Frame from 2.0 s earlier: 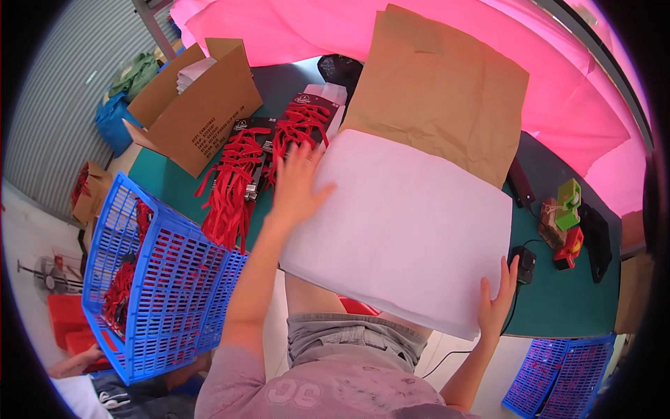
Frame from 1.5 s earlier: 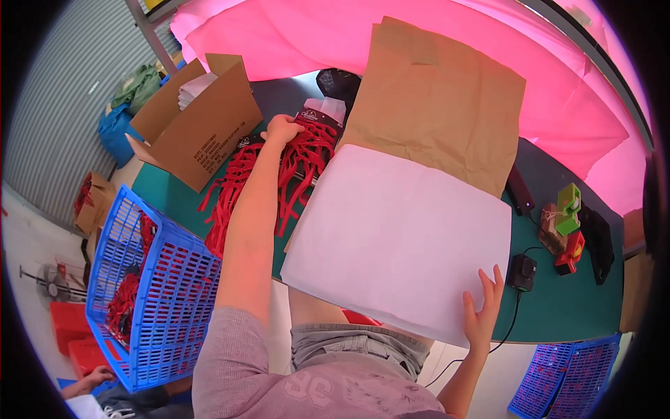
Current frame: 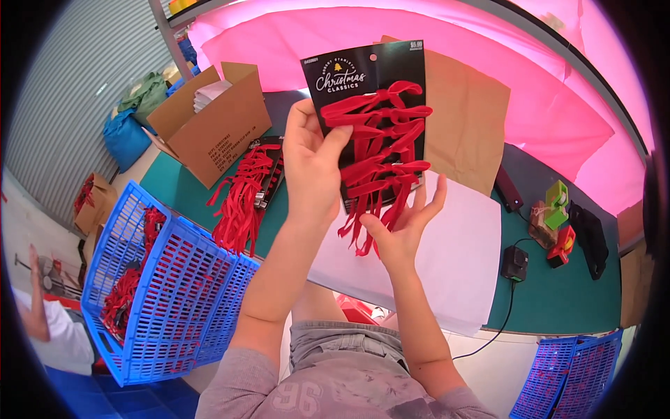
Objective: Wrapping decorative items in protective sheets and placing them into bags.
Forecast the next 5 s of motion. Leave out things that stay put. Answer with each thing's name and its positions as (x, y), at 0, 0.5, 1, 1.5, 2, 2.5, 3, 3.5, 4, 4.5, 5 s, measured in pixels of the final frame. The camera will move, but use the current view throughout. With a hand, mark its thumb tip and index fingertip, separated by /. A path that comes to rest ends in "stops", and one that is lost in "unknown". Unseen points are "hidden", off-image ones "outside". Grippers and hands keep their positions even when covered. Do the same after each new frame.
black card of red ribbon bows: (372, 126) (402, 177) (365, 210) (374, 213) (376, 212) (380, 201) stops
white tissue sheet: (438, 249) (438, 249) (438, 249) (438, 249) (438, 249) (398, 223) (406, 221) (406, 221) (405, 224) (410, 230) (417, 222)
left hand: (348, 126)/(333, 101) (346, 167)/(346, 149) (325, 209)/(320, 200) (331, 210)/(325, 204) (338, 216)/(332, 208) (331, 282)/(346, 265) (323, 261)/(333, 255) (305, 254)/(314, 250) (307, 257)/(318, 244) (313, 212)/(315, 214) (349, 194)/(349, 177)
right hand: (385, 201)/(409, 175) (432, 233)/(428, 228) (430, 240)/(426, 233) (439, 244)/(437, 227) (454, 249)/(456, 227) (438, 323)/(438, 303) (452, 310)/(449, 300) (499, 309)/(497, 295) (507, 304)/(511, 297) (525, 271)/(524, 272) (512, 247)/(513, 253)

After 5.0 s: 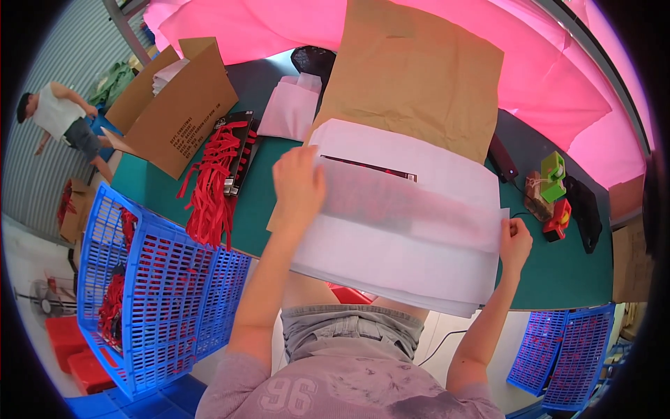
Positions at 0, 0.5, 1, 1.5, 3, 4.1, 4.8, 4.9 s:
white tissue sheet: (408, 204) (408, 198) (410, 193) (402, 195) (437, 205) (421, 205) (413, 205) (415, 207)
left hand: (327, 171)/(327, 152) (387, 198)/(380, 171) (387, 197)/(380, 170) (371, 184)/(371, 162) (347, 181)/(348, 178) (348, 184)/(349, 180) (367, 187)/(364, 156) (368, 197)/(365, 163)
right hand: (508, 222)/(509, 228) (468, 180)/(476, 156) (452, 168)/(452, 155) (440, 167)/(445, 162) (508, 181)/(504, 172) (470, 194)/(473, 170) (409, 222)/(410, 194) (417, 222)/(420, 194)

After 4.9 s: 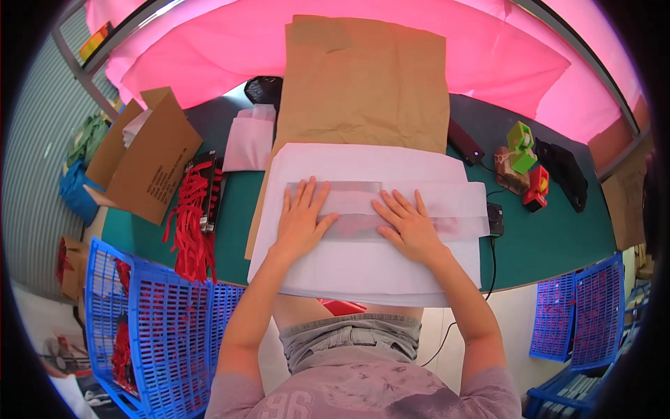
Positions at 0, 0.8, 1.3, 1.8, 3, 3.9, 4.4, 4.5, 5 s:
right hand: (387, 225)/(385, 197) (547, 196)/(545, 198) (547, 206)/(543, 207) (545, 211)/(542, 209) (338, 210)/(344, 209) (468, 184)/(466, 177) (468, 187)/(464, 188) (470, 194)/(466, 194) (442, 148)/(431, 132)

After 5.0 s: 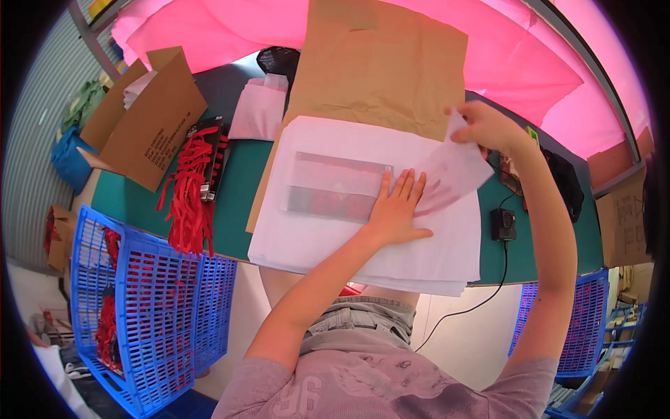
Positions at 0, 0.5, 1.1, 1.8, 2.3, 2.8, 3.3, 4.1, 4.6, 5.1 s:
white tissue sheet: (377, 191) (351, 199) (343, 184) (347, 186) (347, 184) (348, 185) (345, 187) (341, 176) (282, 136) (256, 97)
left hand: (429, 229)/(422, 177) (327, 196)/(325, 173) (301, 190)/(294, 160) (301, 177)/(296, 151) (300, 179)/(293, 152) (301, 180)/(297, 155) (306, 178)/(305, 156) (293, 174)/(283, 154) (278, 157)/(268, 147) (243, 97)/(243, 96)
right hand: (460, 139)/(449, 123) (319, 167)/(314, 165) (365, 144)/(361, 136) (372, 154)/(369, 155) (403, 218)/(410, 207) (412, 227)/(413, 223) (379, 193)/(385, 165) (403, 169)/(398, 173) (328, 151)/(326, 151) (281, 117)/(285, 114)

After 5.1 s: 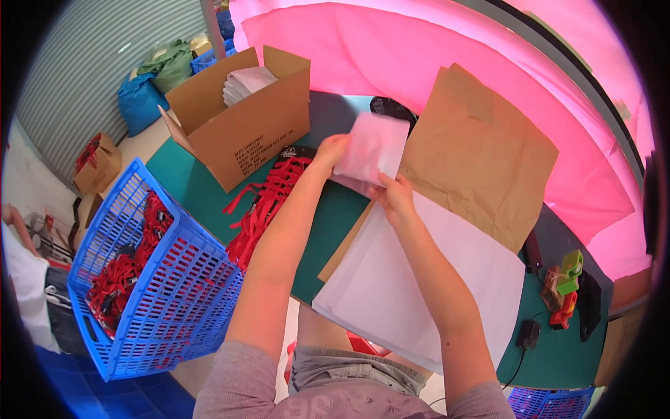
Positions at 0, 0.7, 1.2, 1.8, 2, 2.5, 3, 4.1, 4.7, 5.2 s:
white tissue sheet: (373, 150) (363, 150) (372, 184) stops
black card of red ribbon bows: (283, 181) (283, 181) (297, 198) (294, 197) (296, 191) (398, 258) (469, 229) (438, 216) (433, 225) (424, 276)
left hand: (352, 138)/(349, 135) (348, 161)/(338, 142) (277, 173)/(263, 166) (280, 163)/(274, 161) (270, 153)/(267, 145) (326, 179)/(323, 145) (400, 275)/(406, 230) (419, 267)/(421, 258) (425, 280)/(426, 262) (344, 274)/(345, 251)
right hand: (383, 175)/(386, 172) (379, 186)/(383, 179) (422, 249)/(417, 242) (415, 269)/(408, 262) (419, 264)/(413, 256) (444, 253)/(425, 238) (492, 253)/(478, 235) (446, 277)/(431, 262) (441, 276)/(435, 268) (467, 288)/(462, 288)

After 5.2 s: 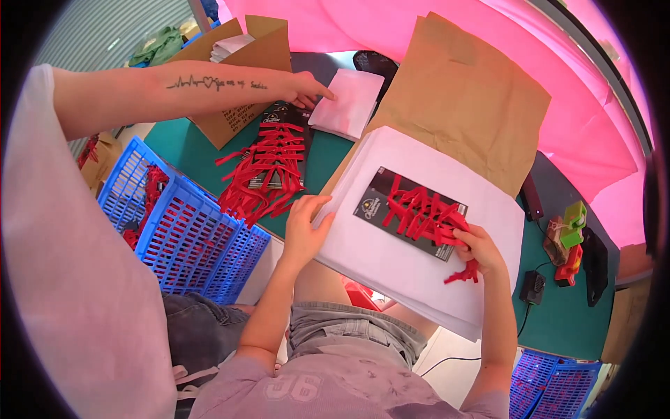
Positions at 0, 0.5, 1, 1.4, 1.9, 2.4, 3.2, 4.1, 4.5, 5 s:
white tissue sheet: (419, 236) (419, 236) (419, 236) (422, 228) (426, 225) (427, 230) (434, 229) (431, 235) (437, 229) (438, 226)
left hand: (331, 217)/(331, 194) (371, 215)/(370, 188) (366, 247)/(377, 212) (338, 260)/(346, 253) (345, 238)/(349, 237) (345, 229)/(348, 224) (356, 199)/(357, 198) (345, 216)/(348, 214) (366, 192)/(366, 189) (404, 212)/(412, 194)
right hand: (461, 231)/(457, 231) (452, 231)/(449, 234) (473, 291)/(477, 275) (452, 313)/(452, 304) (477, 302)/(476, 293) (494, 317)/(498, 303) (527, 299)/(525, 300) (533, 291)/(531, 294) (532, 288)/(528, 291) (519, 286)/(518, 290)

